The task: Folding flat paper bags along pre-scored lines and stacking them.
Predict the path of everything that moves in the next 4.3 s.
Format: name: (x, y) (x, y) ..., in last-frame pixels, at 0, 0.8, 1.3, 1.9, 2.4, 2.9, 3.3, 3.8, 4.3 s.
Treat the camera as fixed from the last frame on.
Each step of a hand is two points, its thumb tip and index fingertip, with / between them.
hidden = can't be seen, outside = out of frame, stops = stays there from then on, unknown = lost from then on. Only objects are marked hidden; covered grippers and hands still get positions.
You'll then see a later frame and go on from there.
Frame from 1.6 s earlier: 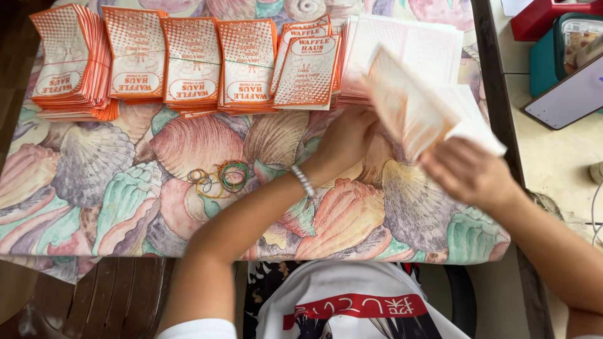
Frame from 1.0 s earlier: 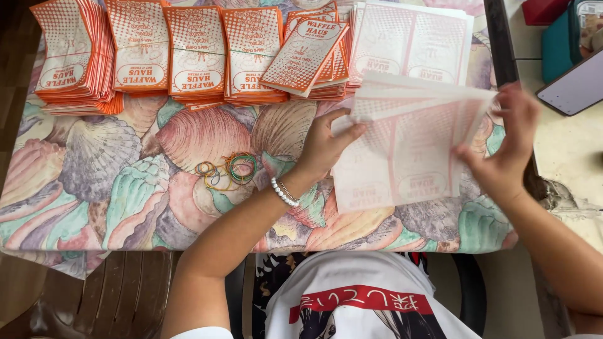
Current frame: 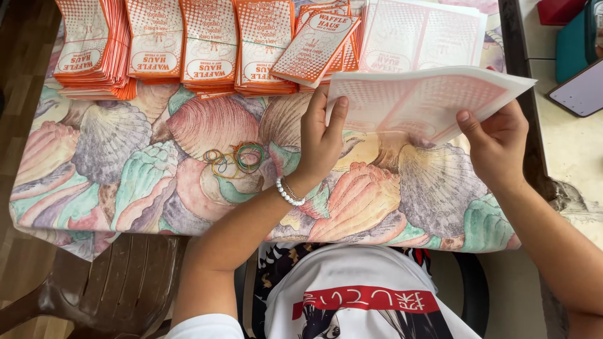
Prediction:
left hand: (344, 98)/(345, 77) (341, 103)/(332, 80) (341, 104)/(346, 98) (342, 104)/(344, 96) (342, 107)/(345, 93) (342, 108)/(340, 95) (343, 108)/(339, 93) (342, 108)/(340, 98) (347, 107)/(344, 96)
right hand: (462, 111)/(482, 75) (453, 116)/(488, 72) (450, 115)/(495, 72) (454, 112)/(500, 68) (448, 115)/(486, 78) (444, 117)/(473, 82) (442, 115)/(460, 123) (441, 116)/(458, 121) (443, 114)/(460, 127)

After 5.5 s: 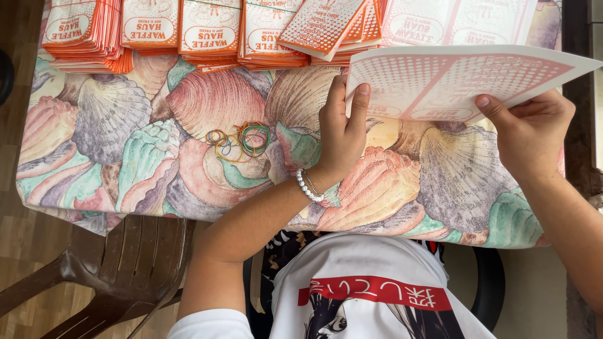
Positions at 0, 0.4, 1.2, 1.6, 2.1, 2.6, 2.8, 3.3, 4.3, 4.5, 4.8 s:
white and orange printed paper bag sheets: (454, 82) (440, 80) (415, 170) (402, 172) (391, 169) (393, 174) (389, 167) (389, 170) stops
left hand: (363, 87)/(364, 75) (362, 86)/(363, 77) (361, 170)/(359, 166) (343, 129)/(349, 118) (328, 124)/(331, 122) (327, 123)/(329, 123) (331, 117)/(332, 123) (329, 121)/(333, 124) (333, 133)/(327, 143) stops
right hand: (478, 96)/(499, 99) (507, 94)/(580, 22) (449, 120)/(444, 117) (399, 123)/(400, 123) (387, 116)/(389, 116) (390, 114)/(389, 113) (390, 115)/(388, 114) (414, 114)/(399, 114) (415, 130)/(374, 121) (413, 131)/(372, 121) (409, 132)/(366, 122)

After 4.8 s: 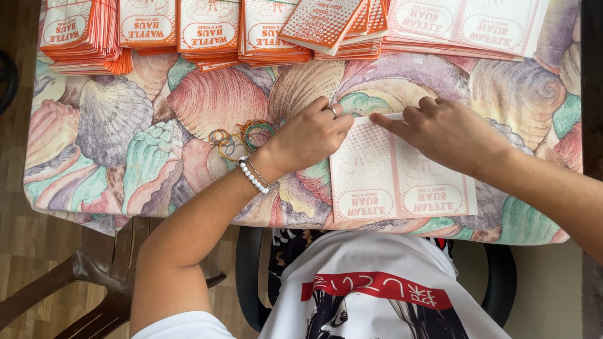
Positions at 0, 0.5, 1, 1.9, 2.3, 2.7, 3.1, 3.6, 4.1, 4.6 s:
left hand: (342, 127)/(332, 139) (338, 127)/(332, 135) (358, 136)/(383, 117) (356, 151)/(379, 115) (370, 145)/(401, 113) (371, 143)/(401, 113) (393, 135)/(396, 130) (393, 140)/(416, 112) stops
right hand: (419, 125)/(374, 116) (419, 121)/(375, 116) (412, 125)/(391, 120) (438, 120)/(415, 111) (449, 118)/(424, 110) (447, 117)/(433, 114) (456, 113)/(464, 116) (466, 118)/(458, 122) (474, 118)/(431, 107) (472, 125)/(451, 113)

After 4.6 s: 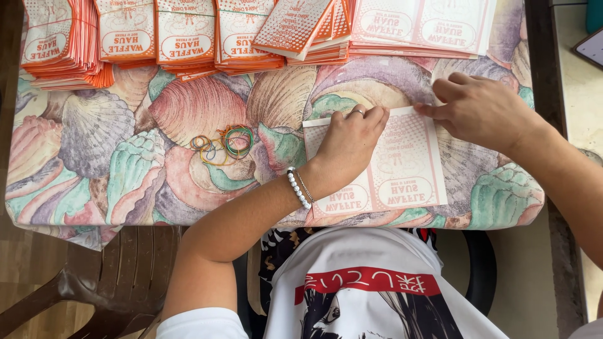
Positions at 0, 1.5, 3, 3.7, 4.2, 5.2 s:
white and orange printed paper bag sheets: (373, 161) (397, 154) (396, 154) (361, 170) (368, 162) (366, 166)
left hand: (368, 136)/(385, 108) (395, 113)/(395, 104) (322, 148)/(320, 174) (320, 144)/(314, 127) (317, 145)/(315, 122) (319, 146)/(312, 113)
right hand: (437, 121)/(418, 111) (482, 97)/(480, 58) (417, 139)/(446, 58) (330, 109)/(326, 102) (320, 111)/(321, 104) (357, 115)/(348, 110)

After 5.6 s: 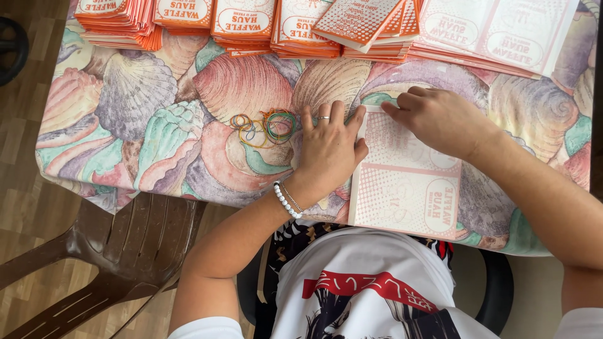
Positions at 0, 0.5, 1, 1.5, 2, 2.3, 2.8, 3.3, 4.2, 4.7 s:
white and orange printed paper bag sheets: (408, 169) (408, 171) (406, 170) (406, 170) (406, 170) (406, 171) (406, 170) (408, 169) (451, 139) (494, 111)
left hand: (362, 142)/(361, 109) (365, 139)/(367, 105) (386, 132)/(400, 99) (389, 139)/(405, 106) (393, 141)/(412, 105) (391, 139)/(409, 113) (393, 138)/(414, 110) (392, 137)/(415, 111) (453, 108)/(448, 65) (423, 109)/(432, 94)
right hand: (400, 112)/(397, 114) (424, 117)/(408, 110) (441, 119)/(429, 105) (443, 119)/(429, 113) (449, 116)/(416, 108) (451, 121)/(435, 113) (456, 125)/(454, 123) (460, 119)/(430, 113) (484, 127)/(500, 85) (540, 104)/(556, 76)

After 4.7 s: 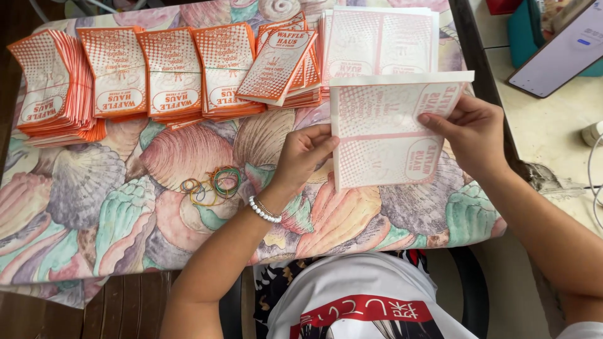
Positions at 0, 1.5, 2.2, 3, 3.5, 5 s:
white and orange printed paper bag sheets: (393, 132) (359, 147) (360, 88) (327, 92) (333, 96) (342, 110)
left hand: (339, 142)/(344, 128) (344, 126)/(336, 120) (328, 93)/(296, 68) (315, 72)/(301, 62) (322, 76)/(318, 59) (311, 82)/(299, 79)
right hand: (423, 120)/(427, 96) (404, 134)/(403, 47) (388, 72)/(410, 46) (362, 75)/(374, 66) (363, 69)/(376, 60) (394, 72)/(405, 74)

